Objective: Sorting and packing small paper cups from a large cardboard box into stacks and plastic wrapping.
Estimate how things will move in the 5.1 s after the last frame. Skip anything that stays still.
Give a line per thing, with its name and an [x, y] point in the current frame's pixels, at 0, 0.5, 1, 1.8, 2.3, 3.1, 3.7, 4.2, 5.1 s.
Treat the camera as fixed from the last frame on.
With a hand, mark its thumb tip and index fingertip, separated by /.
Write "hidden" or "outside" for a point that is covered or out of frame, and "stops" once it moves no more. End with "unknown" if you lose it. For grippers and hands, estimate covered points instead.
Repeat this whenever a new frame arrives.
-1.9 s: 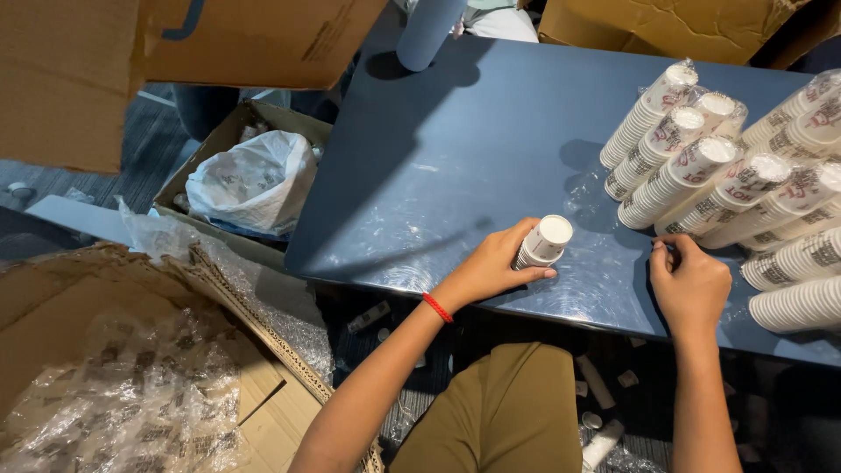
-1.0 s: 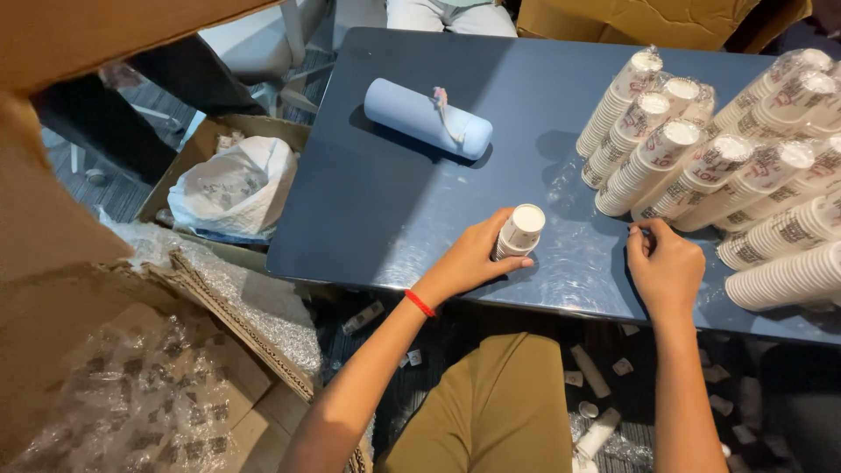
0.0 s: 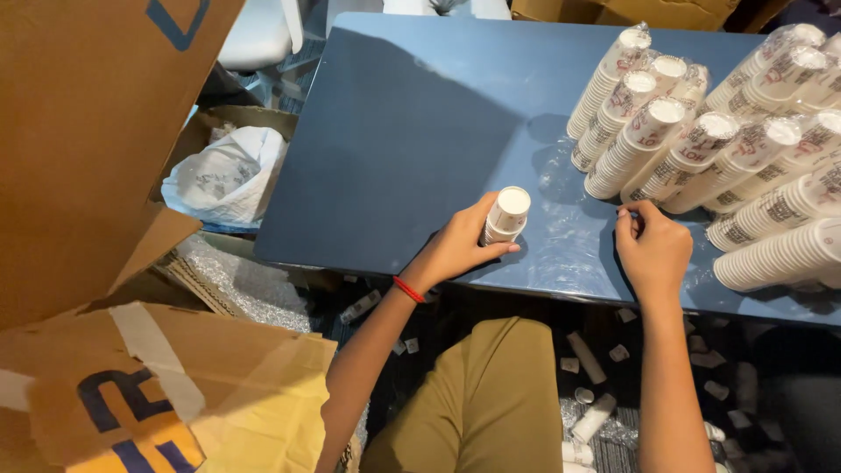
stack of white paper cups: [506, 217] [503, 213] [488, 198] stops
left hand: [519, 249]/[509, 198] [518, 257]/[493, 166] [503, 266]/[475, 178] [465, 295]/[457, 223] [393, 314]/[403, 266] [254, 449]/[232, 413] [136, 463]/[116, 423] outside outside
right hand: [622, 211]/[626, 210] [621, 211]/[624, 208] [618, 210]/[622, 208] [610, 207]/[614, 205] [601, 200]/[604, 198] [403, 298]/[397, 291] [185, 468]/[160, 395] outside/[55, 426] [118, 435]/[100, 397]

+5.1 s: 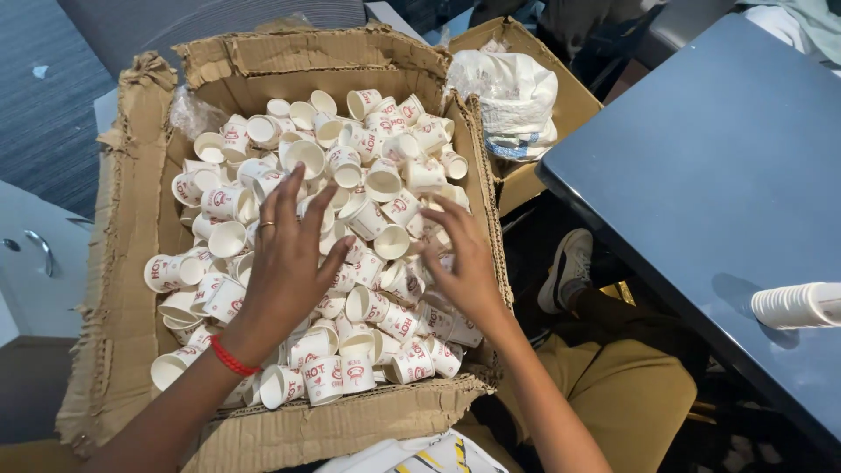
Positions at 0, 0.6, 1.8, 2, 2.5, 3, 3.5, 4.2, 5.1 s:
bunch of loose paper cups: hidden [359, 217] [355, 248] [357, 253] [389, 246] [417, 247] outside outside outside
short nest of red-printed paper cups: hidden hidden [360, 277] [360, 290] [388, 296] [416, 311] outside outside outside
left hand: [353, 241]/[331, 183] [353, 253]/[324, 188] [343, 257]/[331, 205] [344, 270]/[339, 215] [381, 275]/[377, 206] [407, 294]/[408, 212] outside outside [814, 269]/outside
right hand: [410, 257]/[413, 217] [387, 235]/[410, 194] [328, 295]/[356, 236] [325, 313]/[357, 243] [347, 314]/[385, 240] [365, 331]/[413, 243] outside outside outside

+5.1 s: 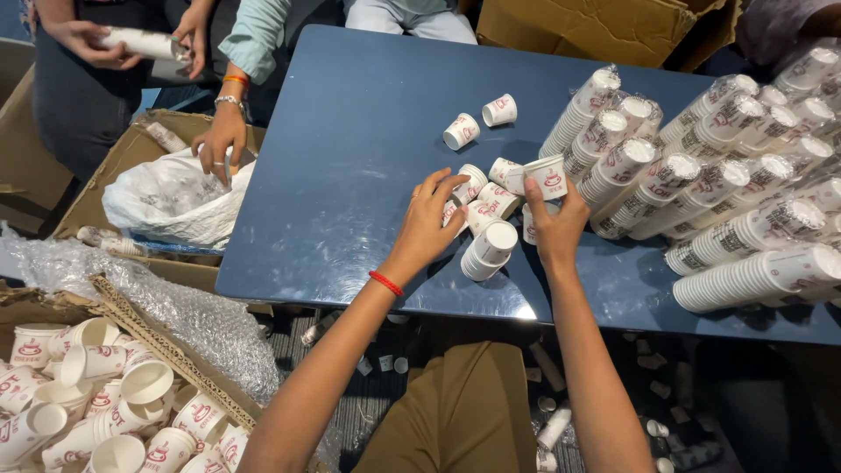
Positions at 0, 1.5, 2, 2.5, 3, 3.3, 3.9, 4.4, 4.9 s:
stack of white paper cups: [488, 251] [488, 218] [485, 253] [476, 259] [470, 256] [468, 254] [466, 251] stops
short nest of red-printed paper cups: [545, 177] [540, 219] [561, 222] [495, 248] hidden hidden hidden hidden hidden
left hand: [466, 211]/[465, 179] [525, 229]/[499, 195] [511, 267]/[492, 243] [496, 277]/[486, 245] [498, 276]/[481, 245] [492, 284]/[479, 241] [489, 275]/[475, 244] [492, 268]/[471, 239] [492, 268]/[469, 237]
right hand: [526, 183]/[535, 179] [518, 231]/[542, 217] [541, 229]/[574, 207] [487, 263]/[494, 219] [489, 194]/[510, 153] [441, 271]/[450, 191] [394, 228]/[408, 193] [490, 252]/[494, 214] [488, 260]/[500, 227]

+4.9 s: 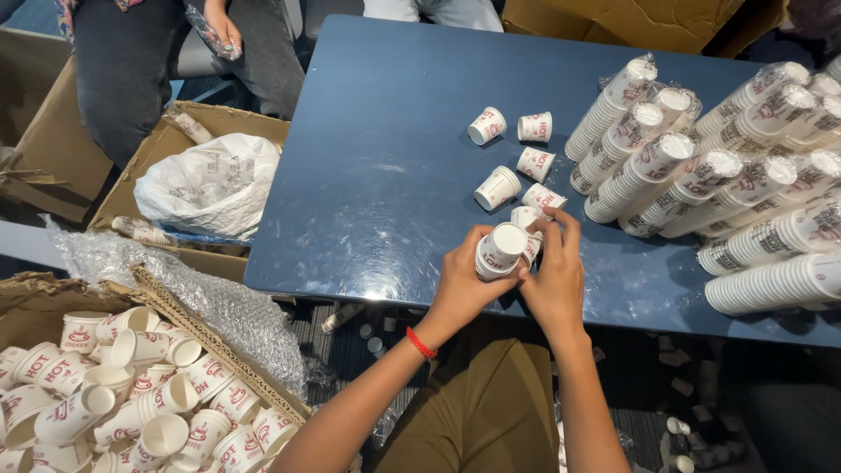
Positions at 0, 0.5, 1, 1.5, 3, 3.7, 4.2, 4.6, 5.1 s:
stack of white paper cups: [499, 252] [498, 253] [498, 257] [500, 255] [507, 357] hidden hidden hidden hidden
small red-printed paper cups: [530, 234] [549, 240] [539, 233] [510, 242] hidden hidden hidden hidden hidden
left hand: [525, 272]/[501, 238] [522, 274]/[500, 242] [521, 274]/[504, 240] [521, 275]/[506, 241] [362, 357]/[362, 334] outside outside outside outside
right hand: [519, 261]/[534, 227] [544, 244]/[566, 215] [553, 262]/[526, 201] [541, 304]/[492, 267] [395, 465]/[387, 461] outside outside outside outside

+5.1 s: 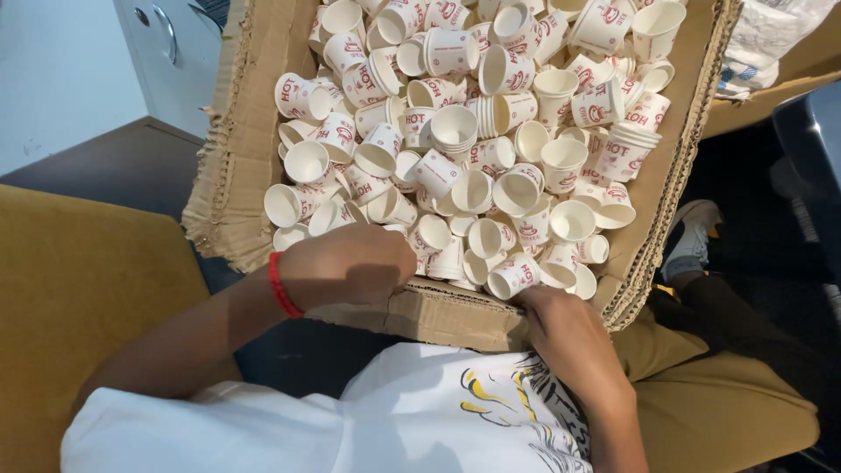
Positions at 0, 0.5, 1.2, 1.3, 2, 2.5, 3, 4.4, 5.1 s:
clear plastic sleeve: hidden hidden hidden hidden hidden hidden hidden [675, 349] outside
left hand: [388, 283]/[400, 274] [412, 288]/[410, 283] [425, 274]/[414, 269] [428, 272]/[419, 268] [430, 270]/[434, 262] [424, 271]/[426, 264] [416, 265]/[415, 260] [643, 304]/[614, 298] outside
right hand: [534, 314]/[518, 298] [529, 300]/[519, 292] [504, 291]/[500, 267] [502, 291]/[498, 278] [497, 285]/[493, 274] [499, 291]/[498, 279] [496, 296]/[500, 277] [808, 397]/[735, 321] outside

